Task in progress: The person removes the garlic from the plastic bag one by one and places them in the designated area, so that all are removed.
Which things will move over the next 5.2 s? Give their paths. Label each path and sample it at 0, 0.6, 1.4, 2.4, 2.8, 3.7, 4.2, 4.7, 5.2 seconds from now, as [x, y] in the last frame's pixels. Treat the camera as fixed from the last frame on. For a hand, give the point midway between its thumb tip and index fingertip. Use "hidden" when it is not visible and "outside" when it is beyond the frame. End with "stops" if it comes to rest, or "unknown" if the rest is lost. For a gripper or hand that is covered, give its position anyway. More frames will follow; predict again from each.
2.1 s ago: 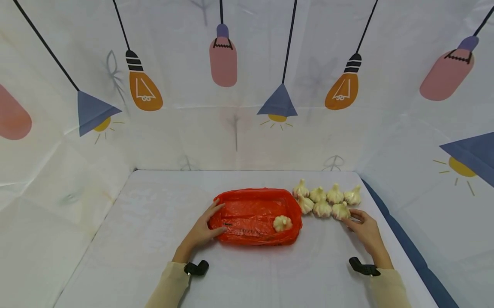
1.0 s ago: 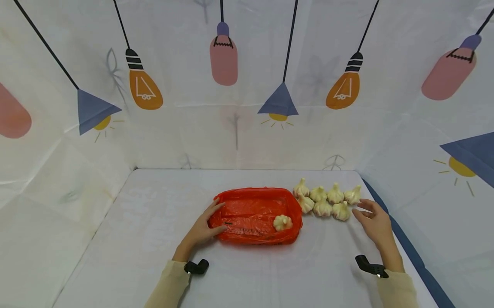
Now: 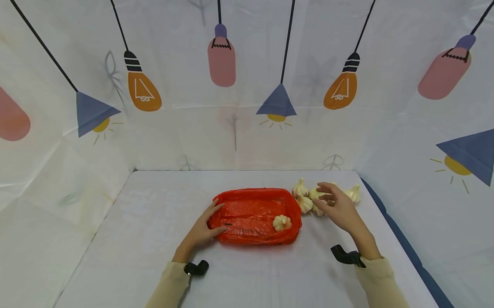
white garlic bulb: [282, 223] [282, 223] [282, 223] [277, 223] [263, 224] [245, 213] [246, 214] [243, 215] [242, 215]
right hand: [318, 194] [296, 190] [265, 205] [274, 219] [264, 213] [237, 205] [242, 212] [242, 216] [242, 217]

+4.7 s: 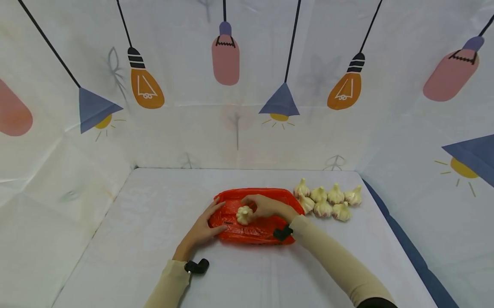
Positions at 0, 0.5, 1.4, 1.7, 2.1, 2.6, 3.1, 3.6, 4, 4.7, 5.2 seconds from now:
white garlic bulb: [245, 215] [243, 214] [252, 208] [258, 201] [270, 186] [290, 179] [312, 186] [335, 193] [351, 195] [367, 202] [374, 209]
right hand: [243, 215] [243, 216] [253, 210] [260, 201] [273, 184] [296, 180] [321, 187] [344, 195] [360, 198] [376, 207] [384, 213]

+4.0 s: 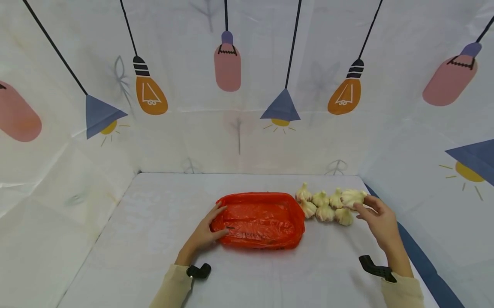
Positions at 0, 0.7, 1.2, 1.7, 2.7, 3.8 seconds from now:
white garlic bulb: [352, 198] [368, 206] [376, 213] [367, 217] [363, 217] [363, 217]
right hand: [361, 202] [377, 210] [386, 217] [377, 221] stops

